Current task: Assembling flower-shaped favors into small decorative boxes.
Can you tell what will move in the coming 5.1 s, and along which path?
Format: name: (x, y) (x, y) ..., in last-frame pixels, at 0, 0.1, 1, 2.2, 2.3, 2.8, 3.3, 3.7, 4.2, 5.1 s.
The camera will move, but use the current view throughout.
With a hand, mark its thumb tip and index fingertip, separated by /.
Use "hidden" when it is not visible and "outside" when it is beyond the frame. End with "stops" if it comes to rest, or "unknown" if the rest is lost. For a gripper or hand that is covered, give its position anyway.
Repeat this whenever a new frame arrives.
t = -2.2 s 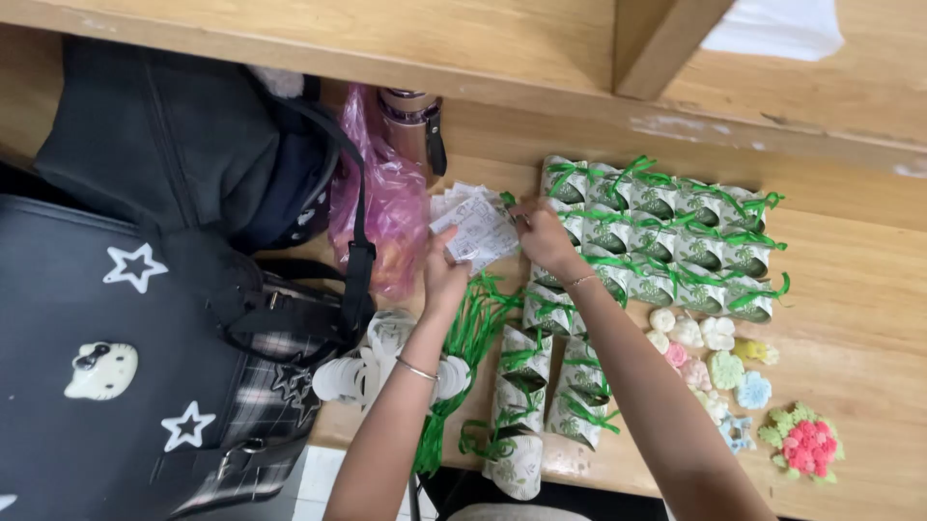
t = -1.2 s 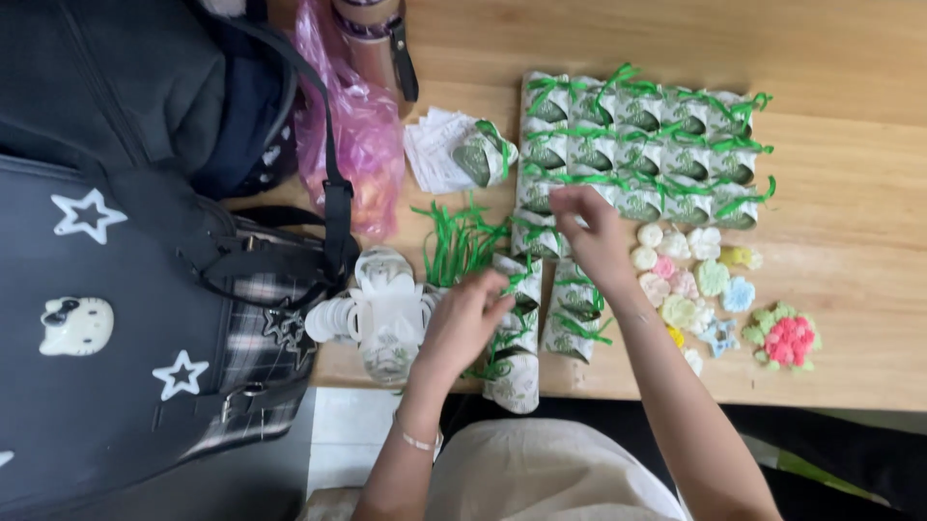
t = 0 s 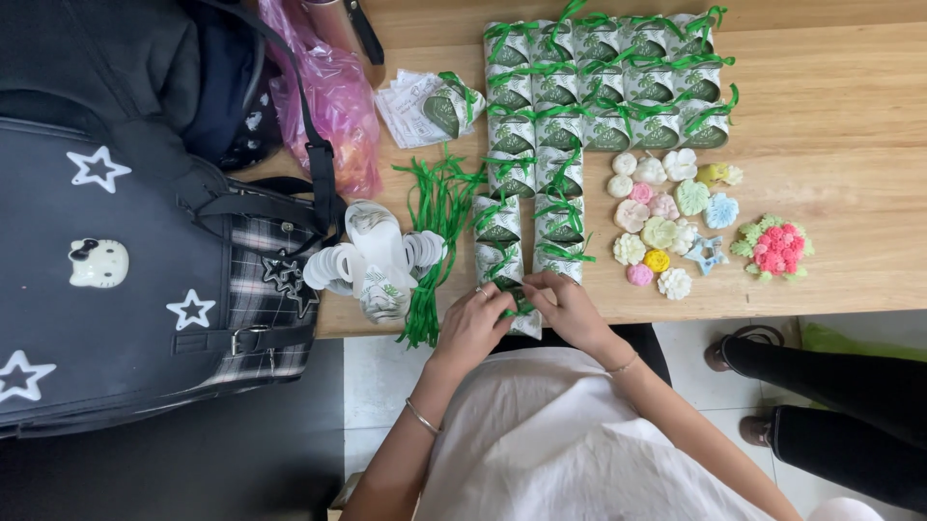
green and white petal-fold favor box: (521, 314) (521, 321) (523, 305) (536, 301) (536, 300) (542, 298) (527, 308) (522, 307) (522, 307) (527, 317)
green satin ribbon: (519, 304) (520, 314) (526, 298) (527, 285) (529, 287) (553, 273) (667, 251) (531, 300) (445, 247) hidden
left hand: (511, 319)/(507, 309) (514, 322)/(511, 313) (527, 323)/(516, 292) (551, 314)/(522, 282) (555, 319)/(527, 280) (553, 315)/(518, 280) (533, 338)/(516, 289) (541, 307)/(534, 286) (433, 316)/(429, 326) (520, 317)/(512, 313)
right hand: (529, 294)/(528, 280) (516, 294)/(522, 293) (556, 254)/(553, 258) (540, 292)/(547, 282) (541, 290)/(545, 283) (594, 261)/(594, 252) (692, 214)/(692, 209) (542, 280)/(536, 272) (466, 181)/(462, 180) (543, 308)/(544, 312)

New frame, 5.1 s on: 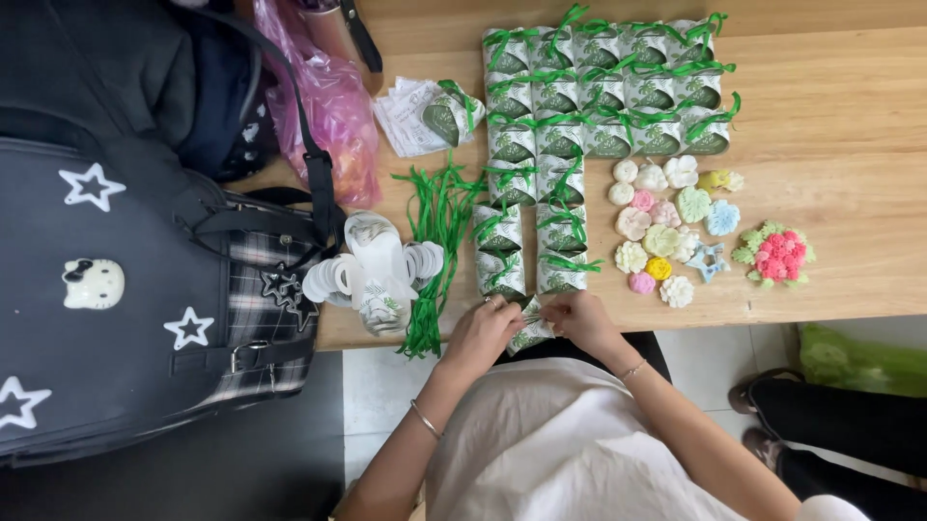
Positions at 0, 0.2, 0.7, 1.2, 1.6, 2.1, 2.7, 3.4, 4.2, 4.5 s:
green and white petal-fold favor box: (530, 326) (531, 327) (528, 322) (518, 320) (527, 267) (536, 253) (540, 248) (560, 258) (455, 243) (364, 233)
small clear printed plastic bag: hidden hidden hidden hidden hidden hidden hidden (555, 274) (572, 239) (579, 243)
small cream flower favor: hidden hidden hidden hidden hidden hidden hidden (557, 279) (568, 250) (574, 251)
left hand: (523, 325)/(514, 321) (523, 335)/(515, 331) (523, 326)/(514, 316) (508, 339)/(496, 320) (497, 299)/(486, 276) (541, 266)/(521, 247) (539, 268)/(512, 235) (522, 293)/(522, 228) (438, 270)/(420, 232) (364, 266)/(342, 235)
right hand: (545, 313)/(546, 317) (536, 313)/(541, 320) (530, 305)/(532, 308) (520, 330)/(524, 303) (538, 270)/(552, 246) (550, 250)/(555, 244) (571, 226)/(571, 217) (618, 219)/(644, 206) (595, 252)/(596, 237) (603, 245)/(610, 238)

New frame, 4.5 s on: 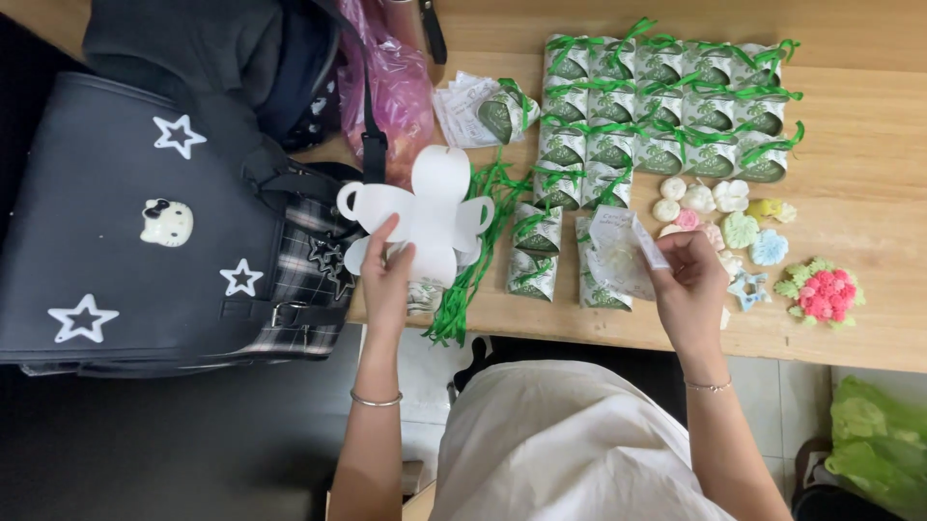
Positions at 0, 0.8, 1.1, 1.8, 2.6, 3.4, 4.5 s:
green and white petal-fold favor box: (417, 217) (395, 226) (396, 231) (412, 248) (427, 242) stops
small clear printed plastic bag: (624, 252) (605, 258) (602, 258) (597, 261) (599, 271) (574, 296) (574, 262)
small cream flower favor: (618, 259) (603, 267) (599, 266) (590, 265) (585, 283) hidden (570, 265)
left hand: (412, 249)/(395, 218) (393, 275)/(389, 246) (389, 270)/(394, 254) (397, 269)/(400, 255) (594, 275)/(579, 271) (584, 296)/(558, 243) (564, 246)/(564, 216)
right hand: (649, 257)/(657, 250) (629, 264)/(636, 255) (627, 265)/(634, 255) (622, 266)/(627, 255) (622, 258)/(616, 250) (589, 300)/(584, 278) (602, 276)/(579, 255)

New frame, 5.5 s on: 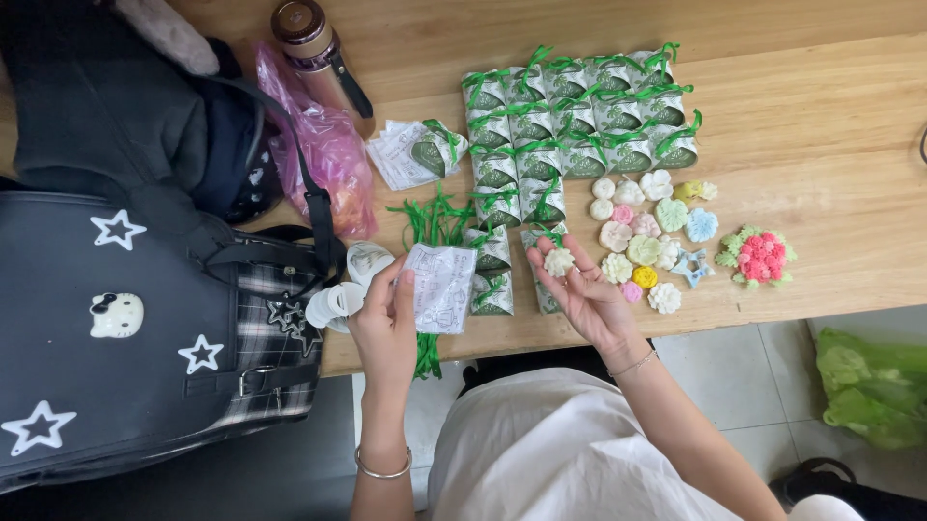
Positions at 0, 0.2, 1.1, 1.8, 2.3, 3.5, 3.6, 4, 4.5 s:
small clear printed plastic bag: (439, 287) (442, 286) (452, 297) (448, 297) (444, 295) (519, 272) (522, 268) (549, 252) (516, 335)
small cream flower favor: (559, 262) (551, 262) (539, 263) (557, 262) (567, 261) (731, 213) (735, 213) (713, 215) (713, 215)
left hand: (409, 276)/(405, 259) (414, 273)/(409, 256) (424, 280)/(423, 266) (421, 281)/(420, 267) (417, 278)/(415, 265) (502, 274)/(505, 250) (510, 272)/(506, 244) (536, 260)/(525, 224) (527, 286)/(511, 280)
right hand: (575, 273)/(563, 237) (571, 268)/(552, 240) (568, 256)/(534, 247) (580, 254)/(550, 251) (588, 248)/(561, 249) (722, 205)/(751, 208) (721, 206)/(754, 208) (613, 229)/(603, 208) (527, 301)/(522, 293)

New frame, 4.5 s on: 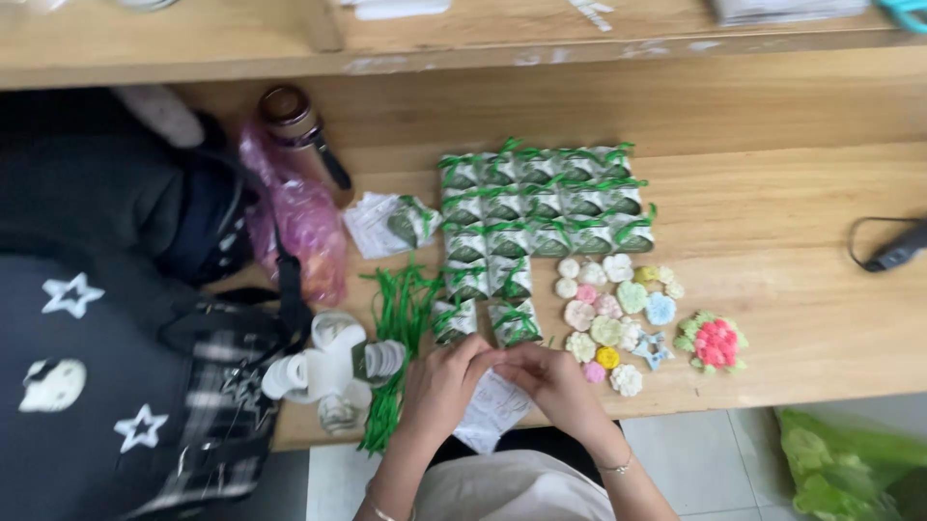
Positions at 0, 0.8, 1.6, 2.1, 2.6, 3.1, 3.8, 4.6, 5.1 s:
green and white favor box with ribbon: (411, 223) (411, 223) (417, 182) (411, 179) (416, 183) (403, 203) (418, 205) stops
small clear printed plastic bag: (490, 408) (383, 266) (393, 224) (394, 230) (394, 233) (399, 237) (386, 224) stops
green satin ribbon: (549, 377) (549, 377) (549, 377) (549, 377) (549, 377) (549, 377) (549, 377) (550, 354) (532, 364)
left hand: (502, 359)/(486, 353) (377, 305)/(366, 266) (399, 256)/(373, 224) (404, 263)/(399, 221) (412, 251)/(397, 222) (422, 254)/(389, 218) (435, 256)/(406, 231) (533, 377)/(532, 357) (531, 374)/(533, 356)
right hand: (502, 374)/(497, 365) (479, 290)/(479, 281) (420, 190)/(417, 167) (414, 194)/(410, 157) (415, 185)/(423, 164) (417, 197)/(407, 185) (550, 324)/(549, 313) (575, 343)/(571, 341) (527, 384)/(529, 348)

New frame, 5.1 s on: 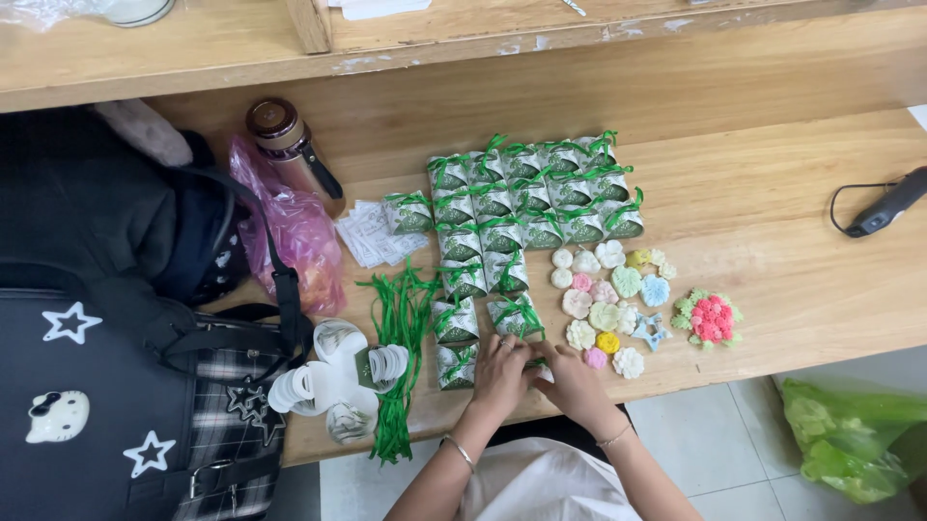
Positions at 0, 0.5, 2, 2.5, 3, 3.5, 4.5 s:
green and white petal-fold favor box: (537, 369) (538, 373) (548, 367) (552, 370) (551, 368) (564, 362) (548, 368)
green satin ribbon: (536, 362) (551, 342) (541, 334) (545, 337) (545, 336) (557, 336) (595, 303)
left hand: (537, 373)/(537, 354) (537, 367)/(527, 356) (537, 343)/(525, 343) (545, 353)/(532, 351) (546, 359)/(537, 353) (553, 353)/(541, 348) (537, 359)/(528, 355)
right hand: (535, 383)/(533, 346) (560, 346)/(567, 333) (553, 333)/(556, 329) (565, 331)/(578, 320) (548, 345)/(553, 342) (580, 329)/(574, 331) (647, 302)/(638, 299)

